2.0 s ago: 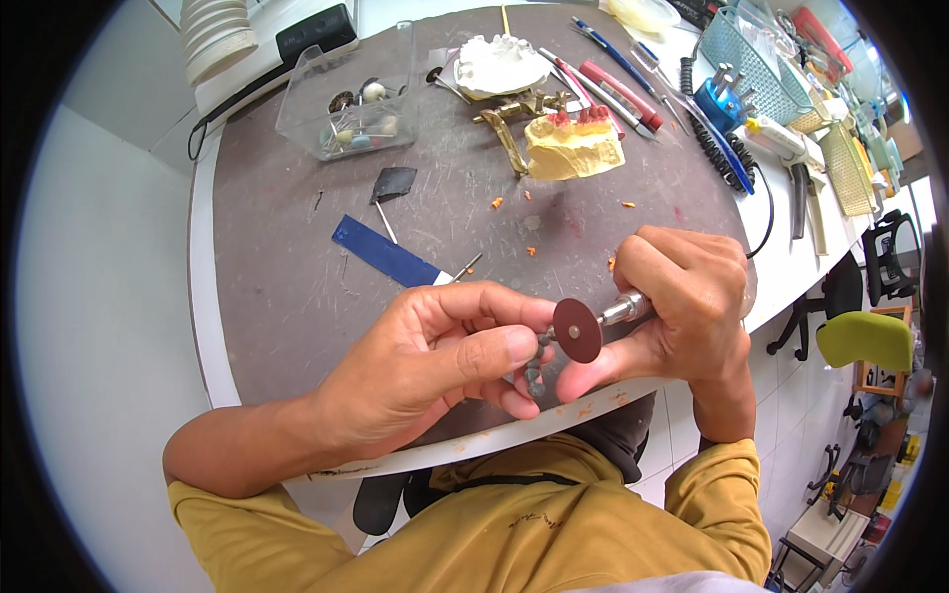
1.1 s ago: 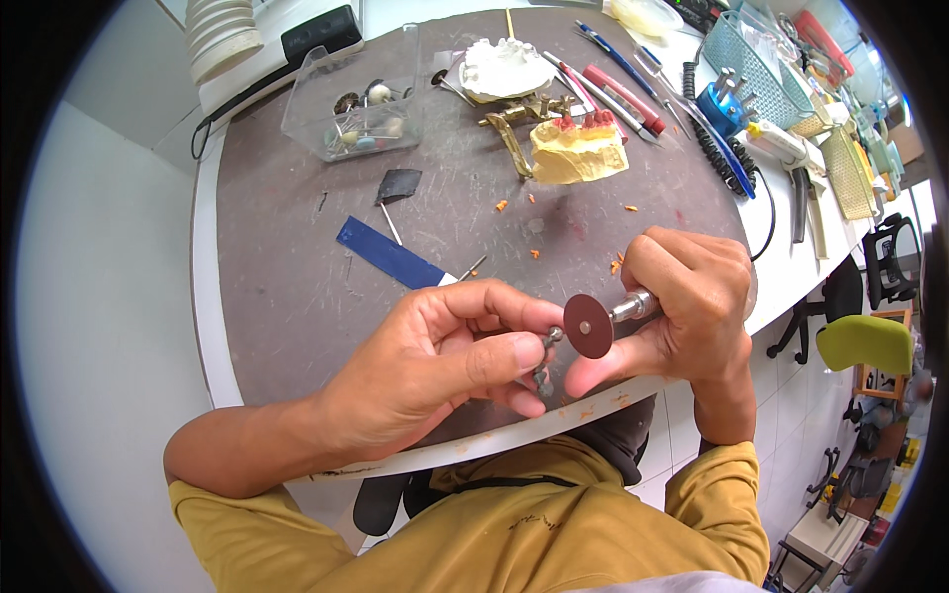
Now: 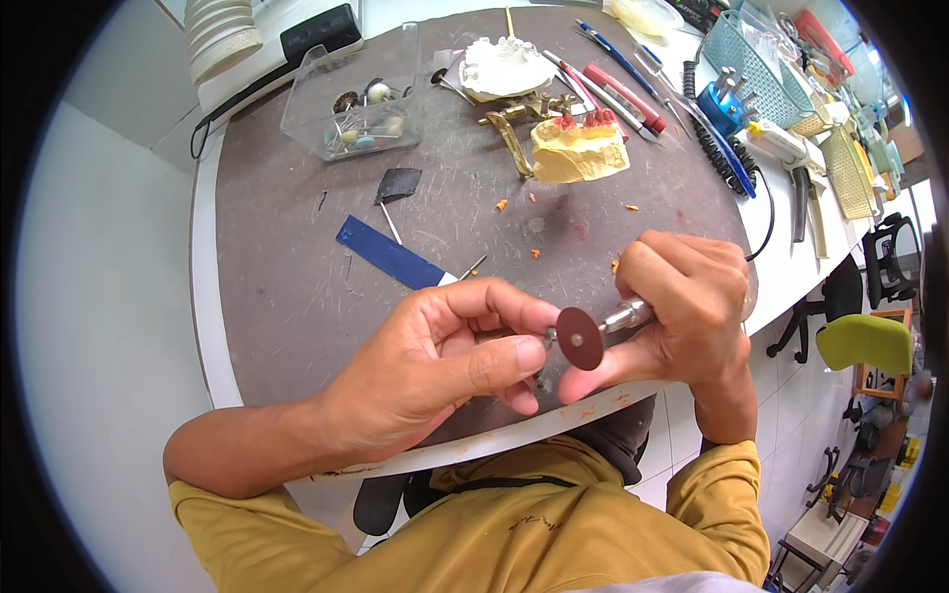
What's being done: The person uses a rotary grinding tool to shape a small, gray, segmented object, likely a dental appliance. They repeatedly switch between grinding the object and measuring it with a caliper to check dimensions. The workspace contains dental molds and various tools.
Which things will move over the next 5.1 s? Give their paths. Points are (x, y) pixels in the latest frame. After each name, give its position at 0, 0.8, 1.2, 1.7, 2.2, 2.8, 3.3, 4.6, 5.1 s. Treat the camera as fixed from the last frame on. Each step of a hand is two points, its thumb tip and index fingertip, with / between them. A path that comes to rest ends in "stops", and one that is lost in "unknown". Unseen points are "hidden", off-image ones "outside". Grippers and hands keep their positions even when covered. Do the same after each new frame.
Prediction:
gray metal dental bridge: (543, 363) (537, 368) (534, 369) (526, 363) (530, 359) (461, 246) (445, 243) (466, 317) (482, 340)
rotary grinding handpiece with disc: (645, 310) (642, 309) (642, 308) (641, 311) (657, 299) (663, 268) (664, 274) (677, 268) (677, 268)
left hand: (533, 350)/(548, 326) (533, 337)/(550, 319) (532, 335)/(554, 317) (527, 322)/(557, 322) (529, 323)/(557, 315) (448, 222)/(465, 203) (437, 211)/(448, 196) (433, 322)/(448, 249) (455, 331)/(465, 263)
right hand: (556, 385)/(663, 307) (554, 388)/(657, 303) (556, 385)/(656, 303) (557, 386)/(657, 304) (565, 373)/(670, 293) (627, 282)/(637, 255) (612, 287)/(612, 249) (537, 57)/(542, 40) (545, 57)/(562, 51)

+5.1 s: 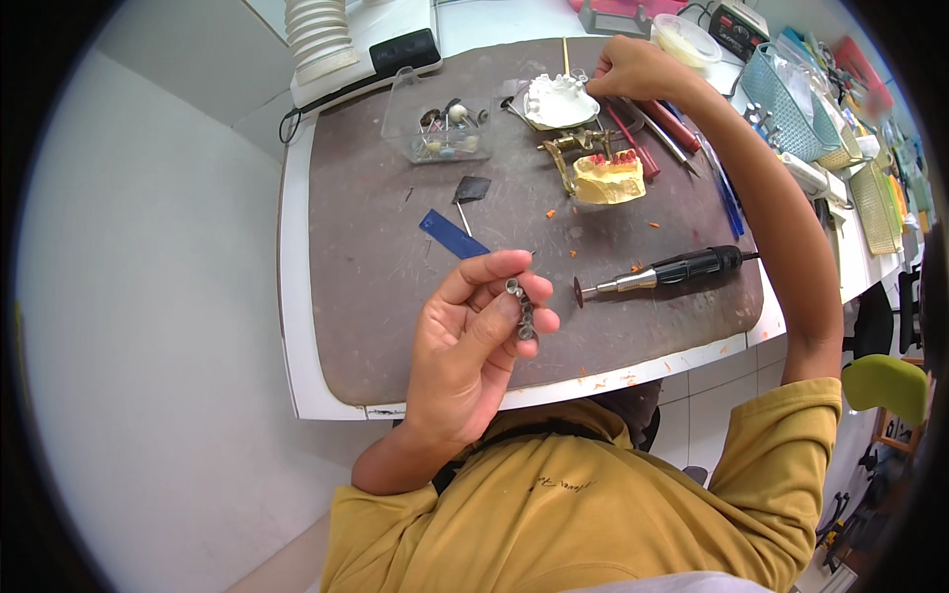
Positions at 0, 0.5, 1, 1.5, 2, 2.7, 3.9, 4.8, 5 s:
gray metal dental bridge: (523, 308) (528, 305) (574, 308) (566, 312) (570, 311) (576, 325) (571, 284) (546, 273) (544, 275)
metal dental caliper: (593, 80) (651, 51) (692, 252) (626, 295) (627, 292) (635, 299) (654, 302) (634, 312) (634, 312)
left hand: (506, 299)/(517, 255) (517, 301)/(527, 259) (563, 313)/(568, 270) (538, 298)/(567, 278) (544, 297)/(572, 278) (547, 305)/(587, 289) (510, 261)/(575, 255) (556, 277)/(559, 254) (555, 281)/(553, 257)
right hand: (596, 86)/(612, 80) outside/(650, 36) (695, 206)/(684, 232) (649, 295)/(642, 290) (645, 300)/(647, 287) (653, 305)/(653, 298) (650, 279)/(628, 301) (640, 294)/(618, 317) (642, 294)/(625, 320)

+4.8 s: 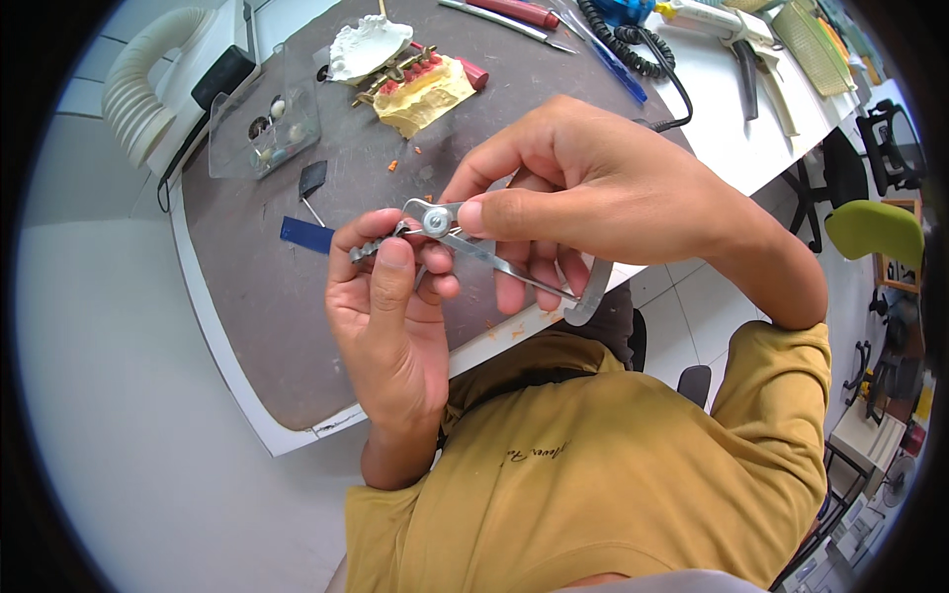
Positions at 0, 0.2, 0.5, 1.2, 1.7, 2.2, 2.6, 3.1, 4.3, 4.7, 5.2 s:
gray metal dental bridge: (377, 243) (375, 246) (376, 257) (378, 264) (390, 270) (391, 254) (378, 261) (380, 259) (391, 289) (368, 258) (371, 242)
metal dental caliper: (497, 248) (495, 248) (493, 239) (491, 237) (500, 242) (508, 257) (498, 273) (493, 274) (520, 313) (510, 298) (516, 286)
left hand: (387, 244)/(388, 214) (387, 249)/(382, 220) (389, 257)/(378, 230) (390, 275)/(384, 256) (405, 285)/(392, 267) (405, 276)/(380, 227) (378, 278)/(362, 237) (391, 274)/(366, 239) (408, 306)/(379, 259) (371, 285)/(357, 221) (363, 267)/(356, 210)
right hand: (489, 224)/(484, 259) (489, 224)/(493, 259) (476, 218)/(486, 264) (521, 245)/(527, 234) (513, 252)/(536, 246) (491, 239)/(498, 269) (468, 251)/(475, 290) (487, 323)/(504, 306) (496, 286)/(482, 376) (491, 194)/(443, 355) (491, 181)/(421, 346)

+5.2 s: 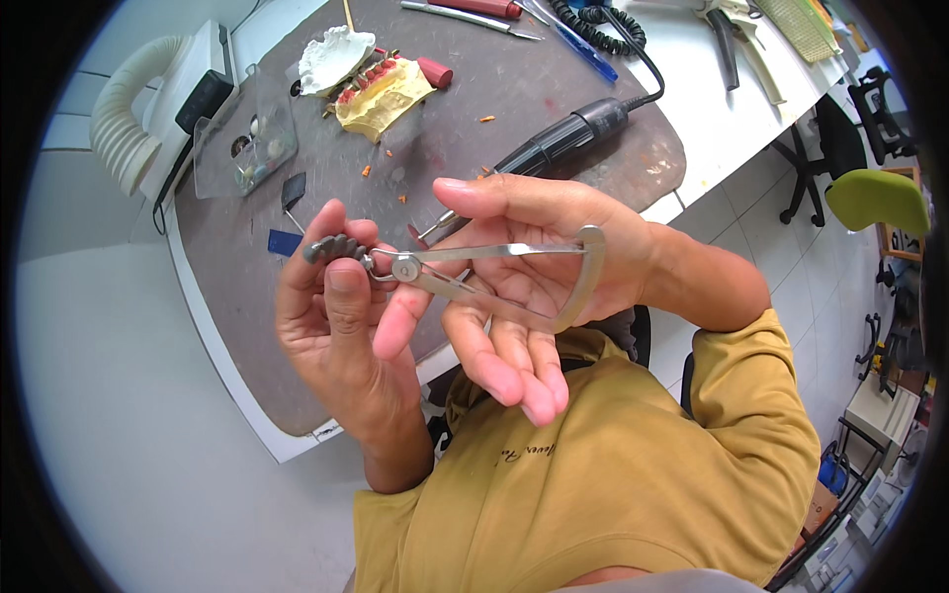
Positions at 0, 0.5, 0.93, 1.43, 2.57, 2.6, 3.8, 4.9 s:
gray metal dental bridge: (338, 246) (361, 261) (362, 276) (350, 292) (358, 275) (358, 275) (359, 278) (337, 277)
metal dental caliper: (482, 277) (494, 283) (489, 295) (493, 308) (492, 311) (491, 311) (487, 306) (459, 301)
left hand: (329, 271)/(324, 217) (369, 276)/(343, 240) (378, 285)/(344, 261) (371, 296)/(326, 284) (367, 291)/(345, 260) (367, 291)/(345, 261) (367, 297)/(346, 263) (343, 293)/(314, 243)
right hand: (450, 175)/(392, 344) (454, 221)/(418, 342) (449, 264)/(425, 342) (442, 284)/(433, 353) (434, 269)/(423, 349) (433, 270)/(424, 349) (438, 261)/(415, 358) (427, 222)/(382, 329)

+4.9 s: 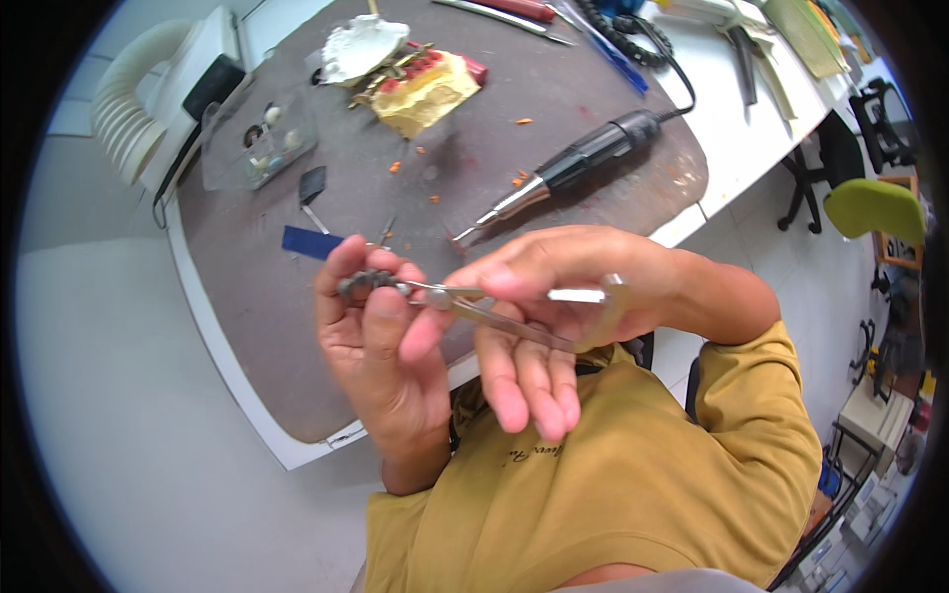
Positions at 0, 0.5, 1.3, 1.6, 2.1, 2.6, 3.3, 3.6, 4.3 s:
gray metal dental bridge: (372, 279) (361, 293) (378, 319) (414, 325) (430, 338) stops
rotary grinding handpiece with disc: (559, 173) (559, 173) (548, 152) (527, 206) (539, 228) (540, 229) (536, 233) hidden hidden
metal dental caliper: (507, 308) (544, 178) (538, 94) stops
left hand: (382, 298)/(344, 240) (377, 307)/(341, 284) (406, 317)/(360, 304) (449, 321)/(399, 313) (458, 328)/(409, 335) (459, 326)/(410, 333) (466, 331)/(406, 341) stops
right hand: (484, 225)/(424, 336) (560, 211)/(493, 138) (526, 197)/(541, 149) (478, 319)/(540, 213) (481, 313)/(557, 226) stops

